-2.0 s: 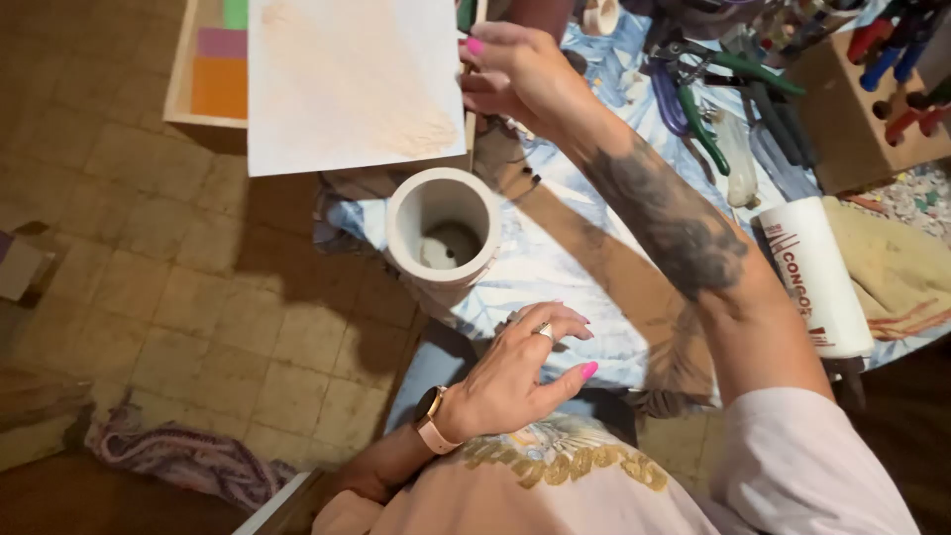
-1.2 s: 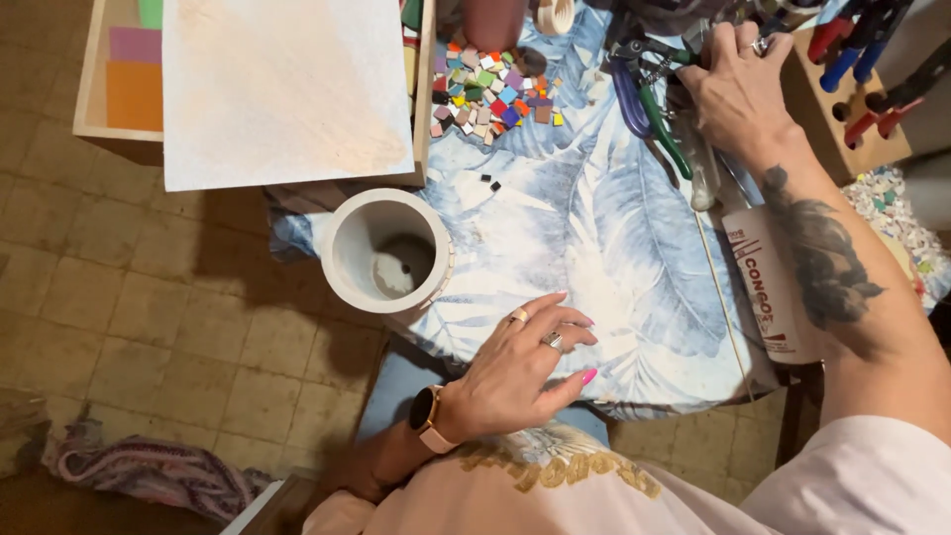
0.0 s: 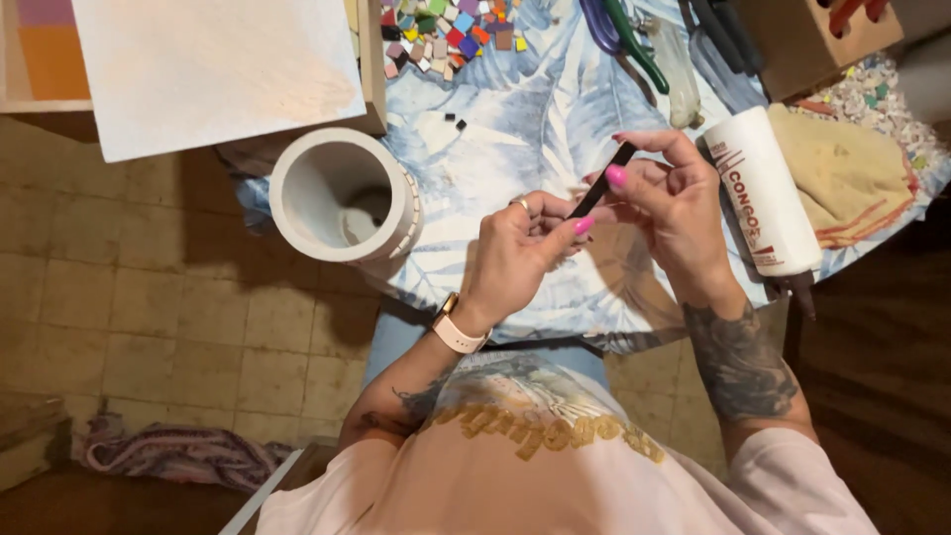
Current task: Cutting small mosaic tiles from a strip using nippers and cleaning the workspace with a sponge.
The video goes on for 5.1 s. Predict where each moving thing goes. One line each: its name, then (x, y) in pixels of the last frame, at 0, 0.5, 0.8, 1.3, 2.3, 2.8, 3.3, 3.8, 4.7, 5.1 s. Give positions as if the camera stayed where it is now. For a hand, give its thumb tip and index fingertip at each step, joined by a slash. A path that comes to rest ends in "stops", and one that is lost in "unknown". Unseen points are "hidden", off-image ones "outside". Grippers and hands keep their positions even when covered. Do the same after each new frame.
black tile strip: (602, 183) (591, 205) (597, 217) (593, 220) (573, 242) (542, 247) (535, 249) (526, 242) (511, 224) (511, 219)
green-handled tile nippers: (627, 33) (627, 33) (627, 33) (627, 33) (627, 33) (627, 33) (618, 22) (662, 14) (614, 171) (637, 199)
left hand: (589, 224)/(580, 216) (548, 215)/(567, 215) (547, 217)/(570, 224) (537, 220)/(564, 219) (560, 246)/(560, 237) (547, 246)/(552, 246) (544, 251)/(540, 268) (537, 250)/(541, 240) (526, 226)/(526, 219) (526, 225)/(536, 223)
right hand: (611, 171)/(624, 137) (635, 186)/(634, 179) (644, 215)/(635, 209) (649, 223)/(635, 213) (610, 245)/(610, 228) (713, 183)/(716, 179) (601, 33)/(648, 37) (657, 22)/(693, 34) (617, 221)/(631, 186) (679, 220)/(640, 194)

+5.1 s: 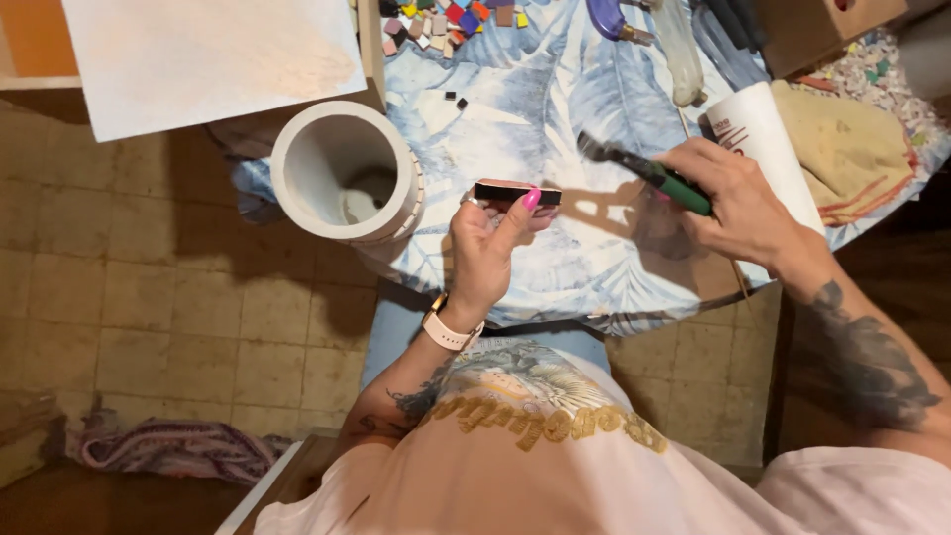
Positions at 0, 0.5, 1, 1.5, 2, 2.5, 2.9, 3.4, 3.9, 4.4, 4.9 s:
black tile strip: (517, 195) (522, 197) (517, 197) (517, 198) (517, 197) (514, 174) stops
green-handled tile nippers: (646, 171) (628, 197) (617, 200) (616, 200) (613, 200) (612, 181) (610, 181) (613, 183) (610, 184) (608, 183) (611, 173)
left hand: (533, 199)/(543, 199) (539, 205)/(526, 232) (538, 203)/(542, 212) (535, 205)/(508, 235) (532, 204)/(534, 213) (528, 173)/(529, 197) (526, 174)/(534, 190) (526, 175)/(527, 186) (527, 175)/(529, 183) stops
right hand: (685, 195)/(646, 169) (681, 222)/(639, 177) (677, 225)/(635, 177) (677, 223)/(635, 183) (668, 223)/(630, 190) (665, 200)/(629, 178) (661, 198)/(627, 172) (653, 203)/(626, 174) (653, 202)/(627, 175) (657, 196)/(630, 189) (650, 196)/(627, 162)

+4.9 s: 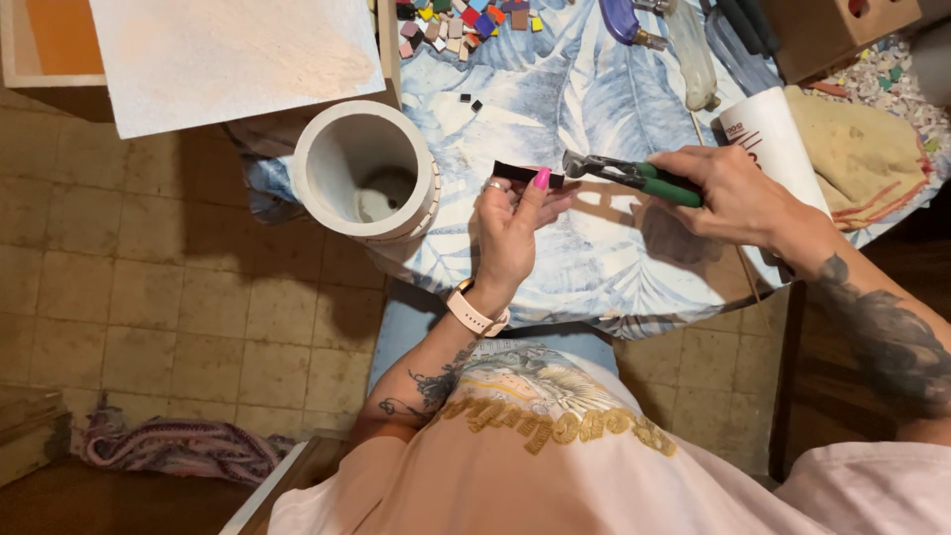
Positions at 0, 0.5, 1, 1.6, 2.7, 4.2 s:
left hand: (544, 177)/(551, 181) (547, 181)/(547, 187) (546, 180)/(548, 185) (546, 179)/(547, 183) (545, 177)/(542, 188) (534, 173)/(530, 189)

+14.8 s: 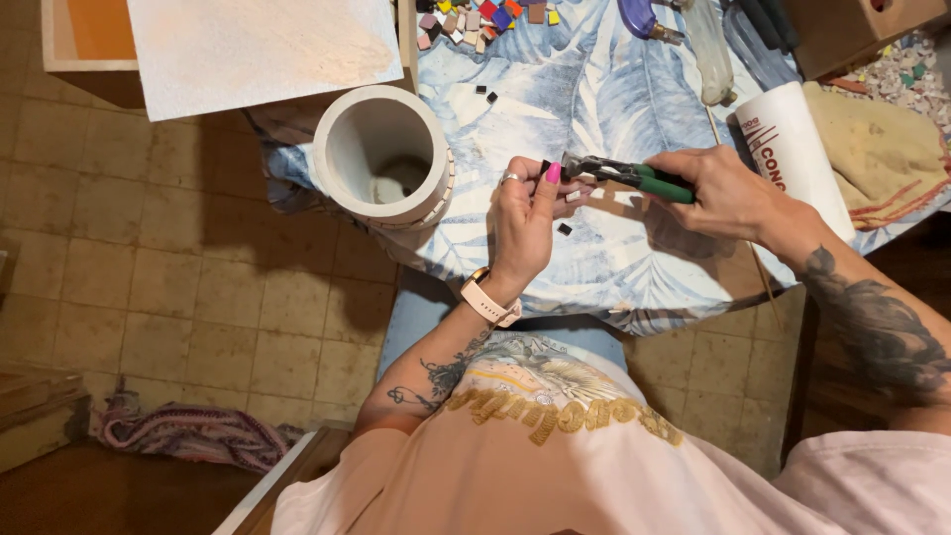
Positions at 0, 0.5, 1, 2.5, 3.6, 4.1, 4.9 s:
black tile strip: (554, 169) (550, 170) (560, 170) (556, 167) (556, 169) (555, 167) (622, 208)
green-handled tile nippers: (629, 174) (627, 171) (635, 167) (625, 172) (623, 173) (626, 172) (689, 174)
left hand: (556, 169)/(556, 183) (551, 169)/(556, 184) (554, 169)/(558, 185) (549, 166)/(555, 185) (549, 169)/(557, 185) (539, 166)/(558, 177) (615, 203)/(625, 214)
right hand: (658, 194)/(642, 178) (659, 188)/(641, 175) (658, 191)/(642, 160) (652, 192)/(636, 165) (651, 195)/(635, 174) (653, 199)/(641, 170) (619, 222)/(646, 178)

